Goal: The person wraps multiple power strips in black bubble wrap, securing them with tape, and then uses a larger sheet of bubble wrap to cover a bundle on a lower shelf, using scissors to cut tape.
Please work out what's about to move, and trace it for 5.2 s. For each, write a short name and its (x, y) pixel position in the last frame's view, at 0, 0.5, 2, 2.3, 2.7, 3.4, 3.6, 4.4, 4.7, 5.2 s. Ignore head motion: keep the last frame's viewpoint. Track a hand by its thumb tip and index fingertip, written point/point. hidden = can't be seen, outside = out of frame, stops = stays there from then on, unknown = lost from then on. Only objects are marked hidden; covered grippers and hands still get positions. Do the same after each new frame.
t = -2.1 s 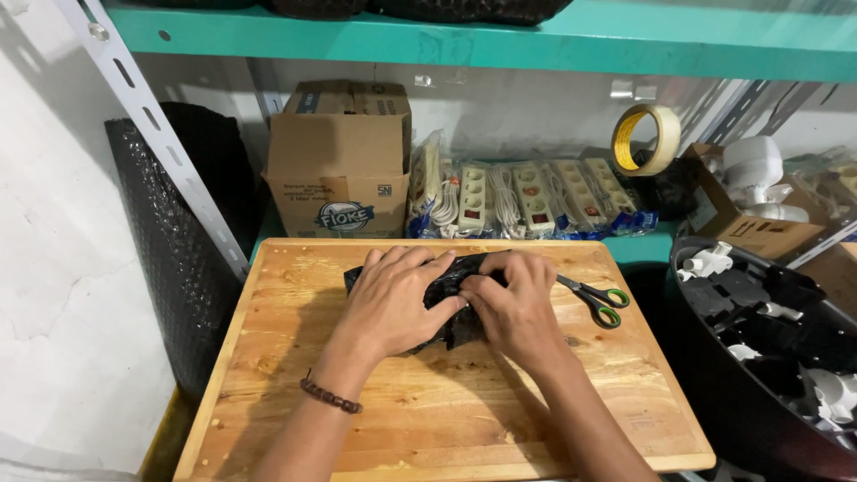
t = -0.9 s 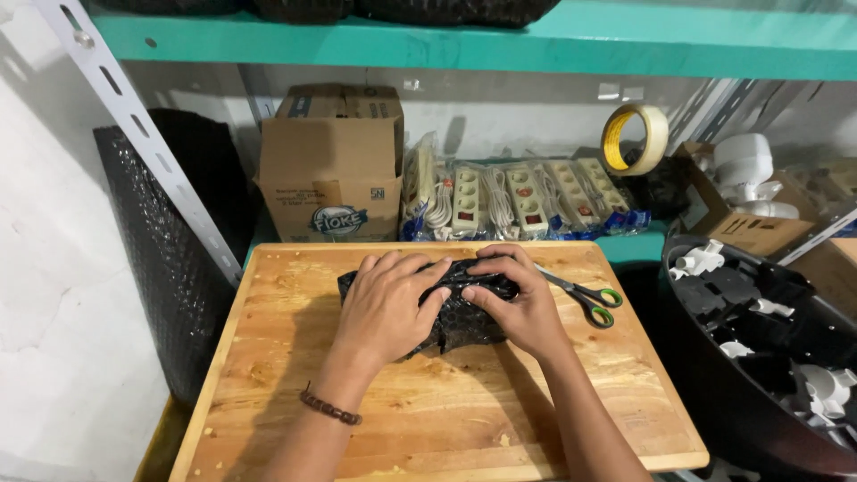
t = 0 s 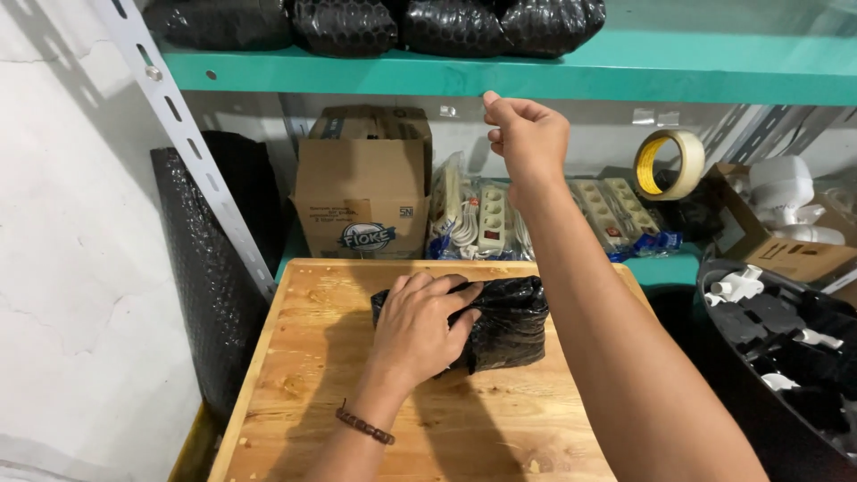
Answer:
small piece of clear tape: (487, 102) (483, 99) (486, 307) (483, 306) (483, 301) (485, 301) (486, 311) (484, 318) hidden hidden
left hand: (473, 311)/(479, 290) (471, 309)/(477, 289) (471, 321)/(476, 267) (465, 320)/(456, 299) (468, 319)/(459, 307) (472, 318)/(476, 296) stops
right hand: (488, 98)/(486, 111) (486, 97)/(486, 111) (493, 311)/(495, 326) (493, 309)/(494, 328) (488, 304)/(492, 328) (490, 302)/(495, 328) (500, 313)/(501, 338) (491, 318)/(493, 351) (486, 320)/(495, 289) (483, 323)/(490, 273)

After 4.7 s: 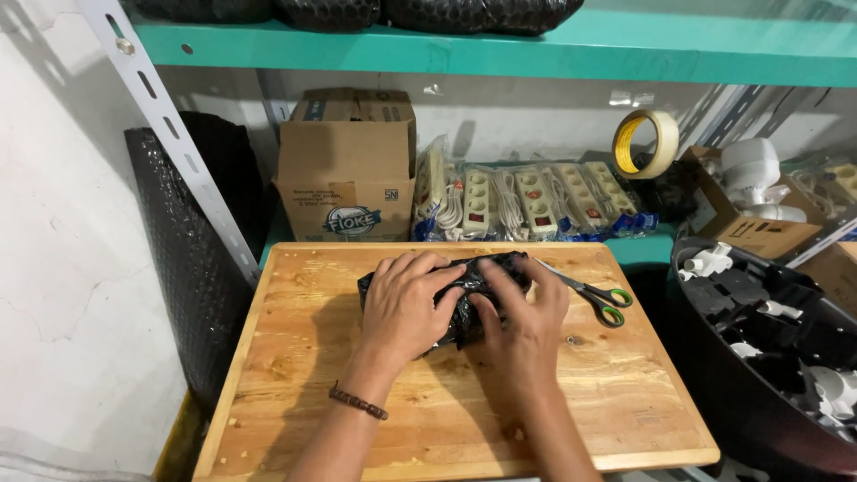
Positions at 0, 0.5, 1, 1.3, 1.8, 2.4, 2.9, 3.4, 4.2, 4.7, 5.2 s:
black bubble-wrapped package: (449, 296) (452, 298) (452, 299) (452, 302) (448, 296) (461, 290) (449, 298) (452, 299) (496, 236) (572, 148) (687, 15)
left hand: (457, 290)/(463, 270) (458, 291)/(464, 271) (462, 293)/(462, 271) (447, 277)/(435, 232) (399, 315)/(377, 271) (369, 300)/(385, 303) (389, 305)/(361, 276) (362, 270)/(362, 256) (514, 305)/(445, 248) (566, 217)/(508, 138) (669, 110)/(591, 65)
right hand: (474, 295)/(483, 264) (471, 298)/(477, 249) (489, 316)/(525, 241) (488, 316)/(507, 261) (510, 313)/(509, 263) (515, 314)/(515, 254) (513, 295)/(512, 266) (526, 281)/(505, 285) (568, 271)/(552, 261) (640, 259)/(627, 236) (764, 130)/(741, 120)

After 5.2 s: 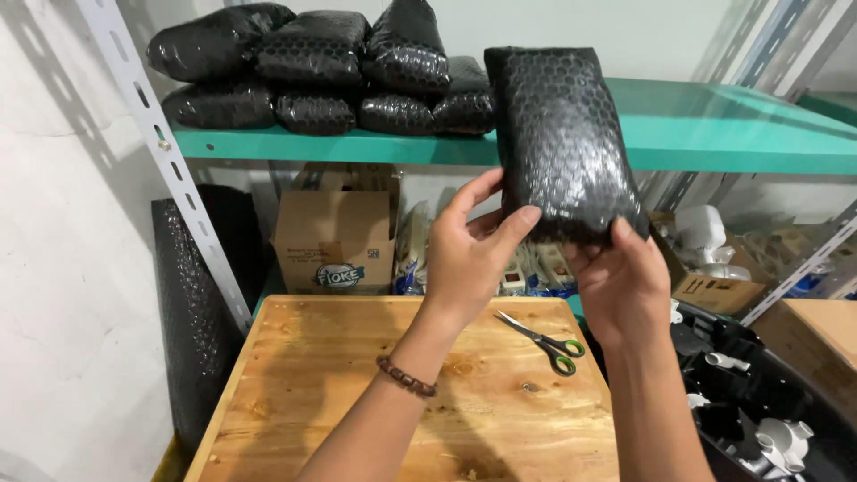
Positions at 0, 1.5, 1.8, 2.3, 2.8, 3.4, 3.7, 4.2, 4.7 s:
black bubble-wrapped package: (562, 141) (545, 103) stops
left hand: (536, 211)/(497, 173) (543, 145)/(516, 112) (548, 147)/(517, 119) (546, 144)/(507, 119) (550, 155)/(520, 122) (436, 304)/(443, 301) (402, 344)/(407, 343) (340, 342)/(346, 340) (223, 332)/(228, 329)
right hand: (622, 221)/(608, 213) (588, 94)/(594, 120) (573, 105)/(591, 125) (566, 118)/(581, 132) (580, 115)/(613, 116) (440, 309)/(433, 318) (410, 347)/(409, 352) (341, 350)/(341, 352) (234, 339)/(228, 332)

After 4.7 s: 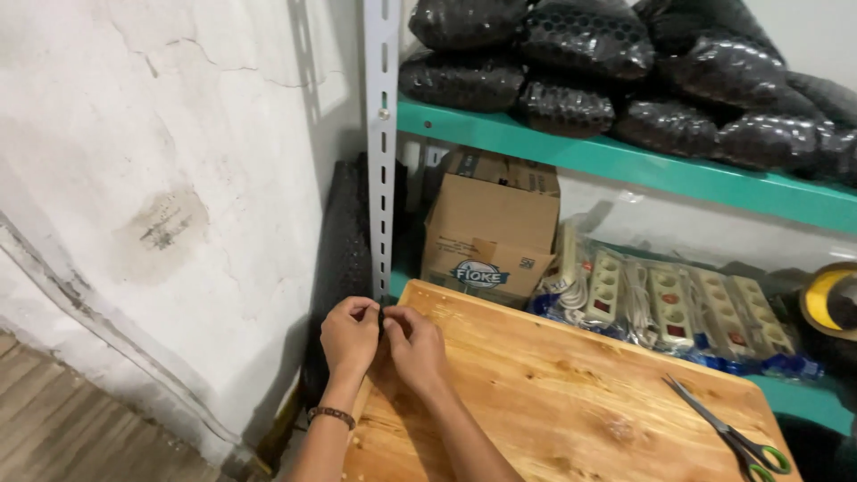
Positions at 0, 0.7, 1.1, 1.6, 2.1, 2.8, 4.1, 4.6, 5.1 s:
large black bubble wrap sheet: (343, 274) (340, 282) (339, 285) (339, 287) (342, 285) (338, 278) (448, 333) (462, 371) (512, 434)
left hand: (374, 308)/(377, 305) (350, 288)/(331, 277) (358, 289)/(348, 281) (358, 287)/(356, 281) (358, 281)/(353, 281) (309, 288)/(323, 288) (516, 435)/(505, 366) outside/(550, 437) (551, 423)/(546, 479)
right hand: (388, 321)/(382, 311) (365, 293)/(377, 273) (366, 300)/(364, 275) (366, 295)/(365, 290) (365, 298)/(352, 292) (371, 278)/(377, 264) (509, 344)/(494, 324) (570, 395)/(555, 362) (652, 459)/(635, 420)

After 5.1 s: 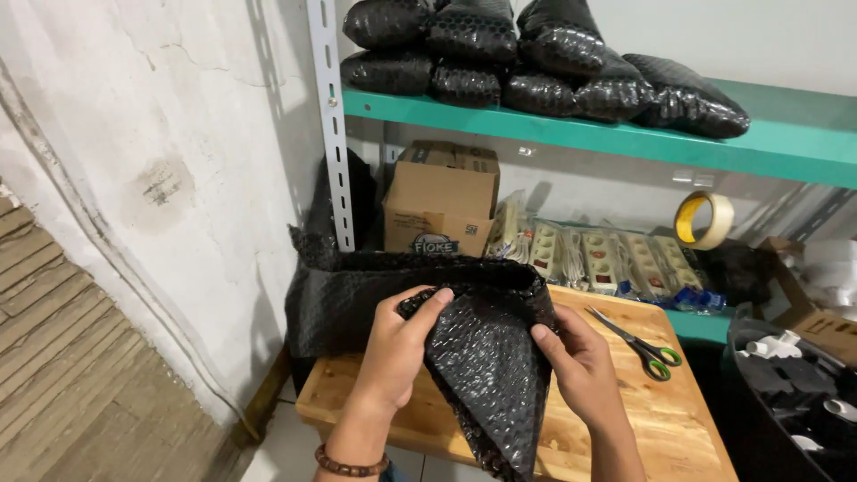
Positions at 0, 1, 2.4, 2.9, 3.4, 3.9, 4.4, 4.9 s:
large black bubble wrap sheet: (435, 321) (446, 345) (506, 369) (496, 365) (488, 383) (488, 381) (487, 374) (484, 373)
black and green scissors: (635, 343) (635, 343) (635, 343) (635, 343) (635, 343) (649, 344) (664, 346) (670, 353)
left hand: (448, 288)/(446, 324) (519, 350)/(531, 339) (412, 273)/(404, 262) (428, 264)/(414, 228) (463, 346)/(439, 304) (498, 364)/(475, 312) (508, 386)/(488, 325) (503, 389)/(489, 320)
right hand: (538, 328)/(529, 308) (566, 353)/(557, 320) (627, 333)/(662, 276) (559, 398)/(573, 346) (573, 406)/(568, 351) (664, 335)/(658, 329) (653, 353)/(655, 340) (662, 359)/(667, 349)

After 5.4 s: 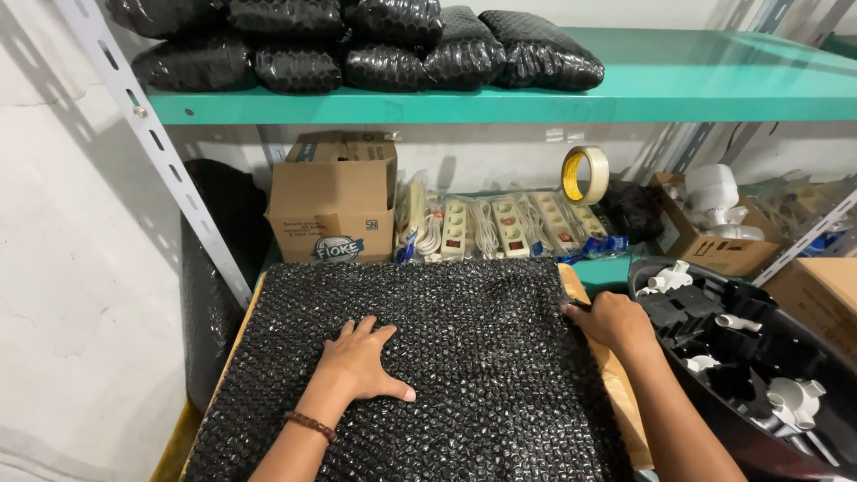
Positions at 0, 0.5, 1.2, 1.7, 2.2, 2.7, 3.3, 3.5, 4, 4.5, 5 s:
large black bubble wrap sheet: (410, 372) (406, 374) (405, 374) (403, 372) (386, 347) stops
black and green scissors: (576, 305) (575, 305) (578, 305) (580, 285) (642, 249) (694, 181) (673, 160) (669, 158) (663, 156) (661, 155) (662, 178)
tape roll with yellow core: (584, 175) (584, 175) (584, 175) (584, 175) (584, 175) (589, 173) (591, 184) (591, 184) (592, 182) (592, 183) (564, 227)
left hand: (413, 399)/(394, 325) (406, 403)/(388, 328) (407, 403)/(389, 329) (418, 382)/(390, 325) (511, 265)/(509, 271) (606, 157)/(581, 141) (606, 148)/(611, 151) (602, 151)/(611, 154) (603, 151)/(611, 160) (604, 149)/(612, 157) (578, 190)/(584, 194)
right hand: (562, 307)/(602, 331) (558, 316)/(597, 322) (592, 321)/(602, 324) (583, 316)/(604, 297) (666, 283)/(652, 247) (732, 205)/(707, 181) (718, 179)/(690, 158) (700, 184)/(681, 171) (700, 170)/(680, 155) (693, 171)/(677, 162) (691, 206)/(677, 174)

